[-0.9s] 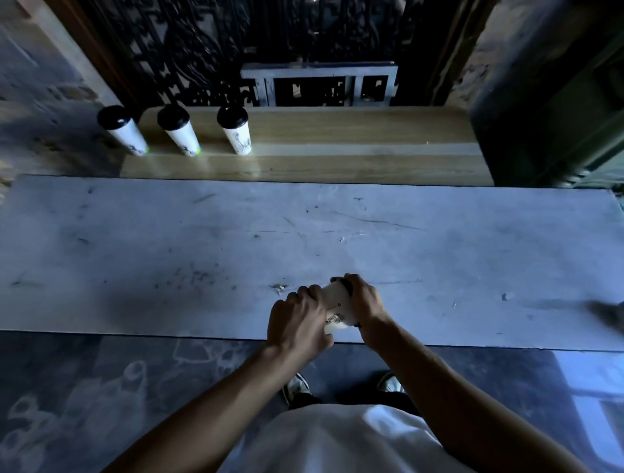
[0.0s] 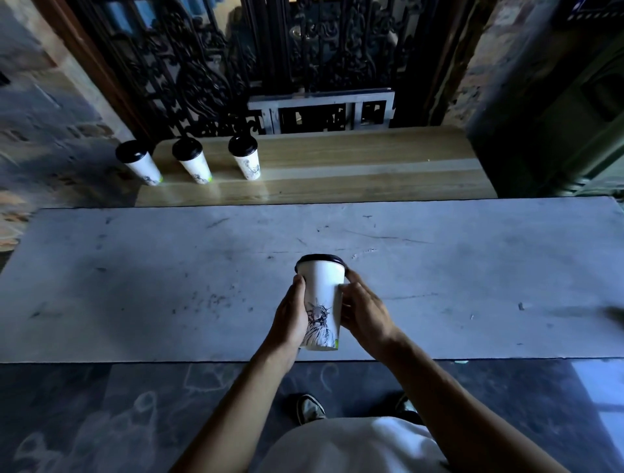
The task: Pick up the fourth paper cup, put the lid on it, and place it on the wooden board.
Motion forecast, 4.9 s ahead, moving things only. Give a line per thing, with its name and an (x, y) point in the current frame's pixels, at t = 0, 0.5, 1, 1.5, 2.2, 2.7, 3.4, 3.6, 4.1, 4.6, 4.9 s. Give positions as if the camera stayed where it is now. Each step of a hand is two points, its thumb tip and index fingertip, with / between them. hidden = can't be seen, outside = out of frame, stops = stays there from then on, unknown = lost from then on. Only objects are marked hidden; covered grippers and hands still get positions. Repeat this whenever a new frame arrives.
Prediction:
white paper cup with black lid: (321, 300) (328, 298) (325, 288) (319, 285) (314, 287) (315, 285) (319, 280) (317, 270) (314, 275) (325, 268) (326, 252)
left hand: (298, 276)/(316, 290) (306, 277)/(303, 286) (304, 286)/(303, 272) (298, 288)/(295, 281) (290, 295)/(291, 279) (299, 286)/(295, 272) (297, 285)/(295, 269) (303, 287)/(299, 264) (293, 296)/(299, 276) (315, 287)/(311, 271) (321, 276)/(311, 258)
right hand: (341, 291)/(326, 268) (343, 280)/(331, 270) (349, 275)/(335, 257) (341, 287)/(325, 276) (340, 293)/(330, 271) (331, 292)/(322, 270) (328, 288)/(326, 266) (344, 273)/(332, 259) (337, 284)/(327, 265) (350, 285)/(347, 257) (344, 271)/(337, 247)

